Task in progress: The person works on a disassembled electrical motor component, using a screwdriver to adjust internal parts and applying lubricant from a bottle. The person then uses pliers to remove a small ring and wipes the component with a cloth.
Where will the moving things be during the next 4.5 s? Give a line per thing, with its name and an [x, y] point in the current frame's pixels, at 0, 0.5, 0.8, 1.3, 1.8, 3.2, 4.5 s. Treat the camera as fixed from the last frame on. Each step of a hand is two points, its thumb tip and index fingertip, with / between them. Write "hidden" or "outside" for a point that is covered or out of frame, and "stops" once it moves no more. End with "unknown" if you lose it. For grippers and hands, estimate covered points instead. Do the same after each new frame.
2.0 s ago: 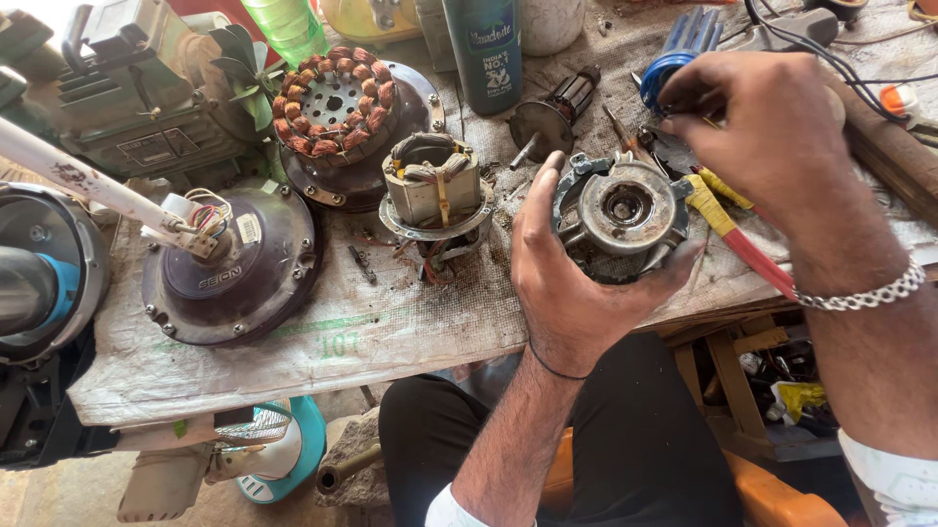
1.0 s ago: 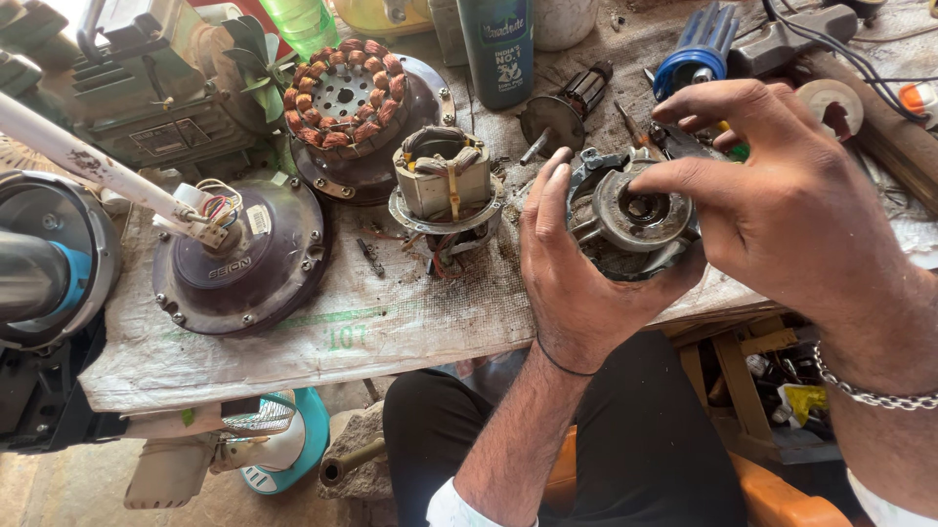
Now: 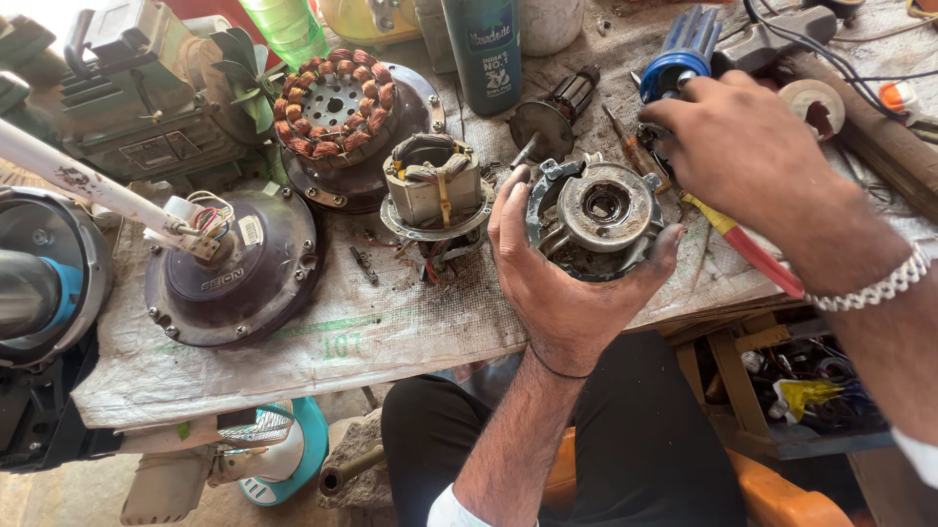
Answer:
grey metal motor housing: [598, 217] [601, 219] [599, 219] [593, 218] [601, 218] [579, 239] [607, 239]
left hand: [673, 235]/[531, 192] [674, 236]/[531, 193] [672, 236]/[531, 192] [668, 235]/[527, 193] [677, 242]/[525, 195] [620, 291]/[485, 225] [490, 367]/[480, 362]
right hand: [675, 158]/[661, 110] [659, 126]/[645, 98] [662, 123]/[647, 82] [757, 197]/[789, 166] [569, 370]/[566, 343] [465, 327]/[469, 286] [462, 346]/[464, 314]

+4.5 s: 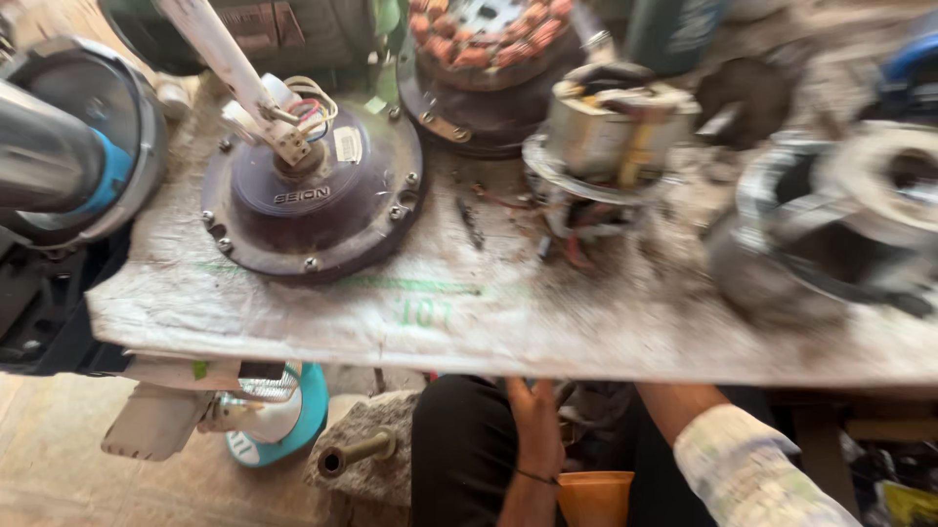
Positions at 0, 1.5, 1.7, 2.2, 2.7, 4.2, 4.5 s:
grey metal motor housing: [835, 227] [835, 227] [835, 227] [835, 227] [835, 227] [877, 193] outside
dirty beige cloth: hidden [644, 444] [667, 468] [614, 422] [637, 398] [687, 424] [687, 424]
left hand: [544, 364]/[526, 356] [626, 402]/[616, 366] [633, 421]/[634, 383] [580, 397]/[576, 366] [588, 335]/[582, 343] outside/[794, 93] outside
right hand: [517, 333]/[524, 298] [708, 440]/[728, 428] [730, 479]/[765, 440] [645, 437]/[654, 411] [685, 409]/[705, 363] outside outside

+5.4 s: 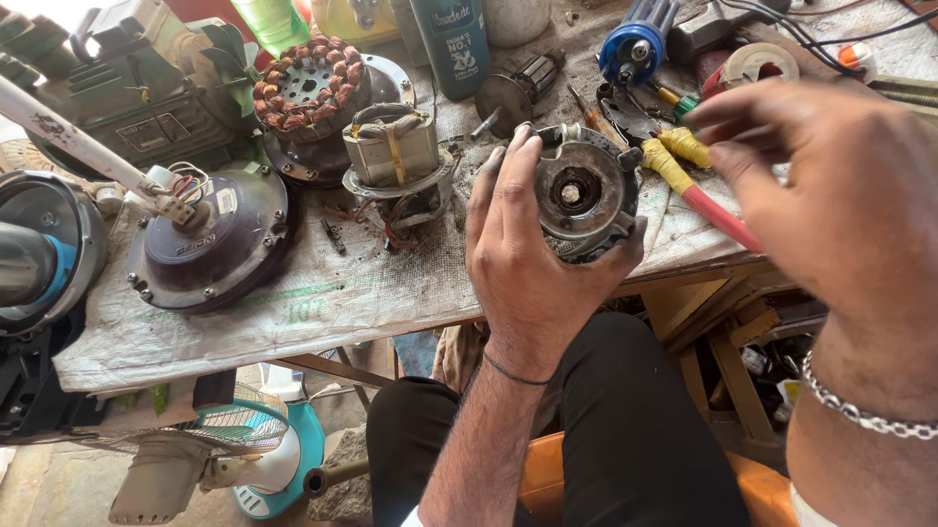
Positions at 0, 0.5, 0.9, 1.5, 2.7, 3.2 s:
grey metal motor housing: [577, 193] [560, 159] [575, 148] [556, 147] [572, 178] [573, 177]
left hand: [631, 218]/[533, 140] [585, 160]/[513, 108] [477, 117]/[535, 104] [451, 122]/[530, 102] [639, 198]/[534, 119] [639, 187]/[521, 128]
right hand: [713, 147]/[701, 112] [692, 204]/[722, 162] [698, 206]/[714, 148] [690, 203]/[717, 149] [697, 206]/[724, 162] [699, 200]/[723, 166]

